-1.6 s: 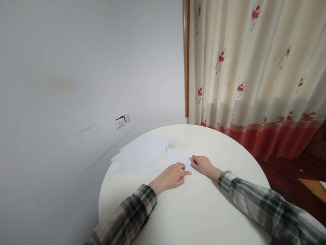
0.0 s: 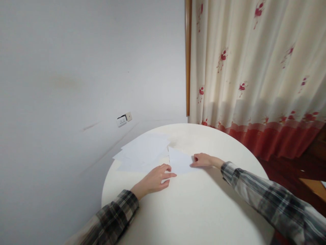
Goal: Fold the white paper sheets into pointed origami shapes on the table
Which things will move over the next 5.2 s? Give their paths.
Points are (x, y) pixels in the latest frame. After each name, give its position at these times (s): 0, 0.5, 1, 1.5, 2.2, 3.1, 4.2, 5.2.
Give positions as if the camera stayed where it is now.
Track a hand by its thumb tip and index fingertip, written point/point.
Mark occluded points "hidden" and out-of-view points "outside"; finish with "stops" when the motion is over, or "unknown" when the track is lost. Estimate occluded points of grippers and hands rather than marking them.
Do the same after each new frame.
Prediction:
left hand: (168, 180)/(177, 177) (164, 184)/(174, 180) (188, 179)/(195, 176) (185, 182)/(194, 177) (185, 181)/(191, 172) (187, 182)/(191, 175) (174, 175)/(181, 172) (169, 180)/(177, 173)
right hand: (192, 166)/(195, 163) (196, 175)/(199, 168) (196, 176)/(200, 168) (199, 175)/(202, 167) (209, 172)/(212, 167) (216, 169)/(215, 167) (194, 160)/(194, 161) (193, 170)/(194, 165)

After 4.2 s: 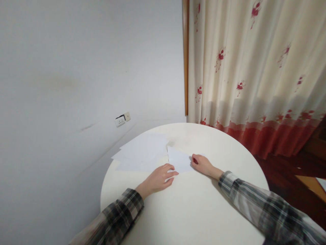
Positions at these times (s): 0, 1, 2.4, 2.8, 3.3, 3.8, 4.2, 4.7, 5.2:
folded white paper sheet: (180, 161) (180, 164) (180, 166) (180, 167) (179, 167) (182, 168) (184, 175) (186, 182) (185, 179)
left hand: (173, 178)/(180, 175) (169, 184)/(176, 176) unknown
right hand: (193, 162)/(193, 163) (192, 173)/(193, 167) (211, 173)/(212, 169) (212, 173)/(212, 169) (214, 172)/(212, 167) (202, 154)/(203, 159) (201, 171)/(197, 164) (198, 163)/(198, 164) (204, 154)/(202, 154)

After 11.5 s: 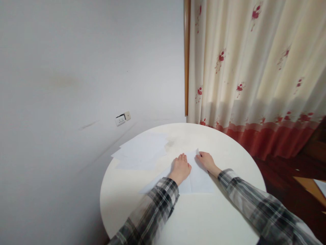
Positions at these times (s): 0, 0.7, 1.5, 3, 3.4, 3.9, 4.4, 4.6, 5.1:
folded white paper sheet: (182, 184) (182, 184) (177, 177) (173, 171) (170, 171) (169, 171) (168, 168) stops
left hand: (189, 164)/(186, 155) (189, 164)/(186, 155) (187, 164)/(186, 156) (186, 160)/(185, 155) (186, 162)/(185, 155) (185, 162)/(185, 155) (185, 159)/(185, 153) stops
right hand: (198, 155)/(198, 159) (199, 155)/(199, 159) (197, 156)/(199, 162) (196, 158)/(199, 163) (198, 158)/(199, 164) (198, 157)/(199, 163) (197, 159)/(199, 166) stops

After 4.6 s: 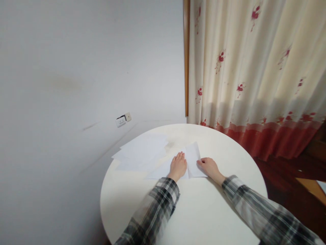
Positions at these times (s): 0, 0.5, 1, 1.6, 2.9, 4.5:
folded white paper sheet: (169, 169) (167, 168) (168, 166) hidden (165, 170) (182, 197)
white paper strip: (194, 161) (194, 160) (193, 157) (194, 158) (197, 154) (203, 155)
right hand: (198, 160)/(199, 167) (199, 160)/(200, 167) (195, 162)/(200, 169) (197, 163)/(201, 169) (207, 155)/(212, 156) (187, 165)/(193, 164)

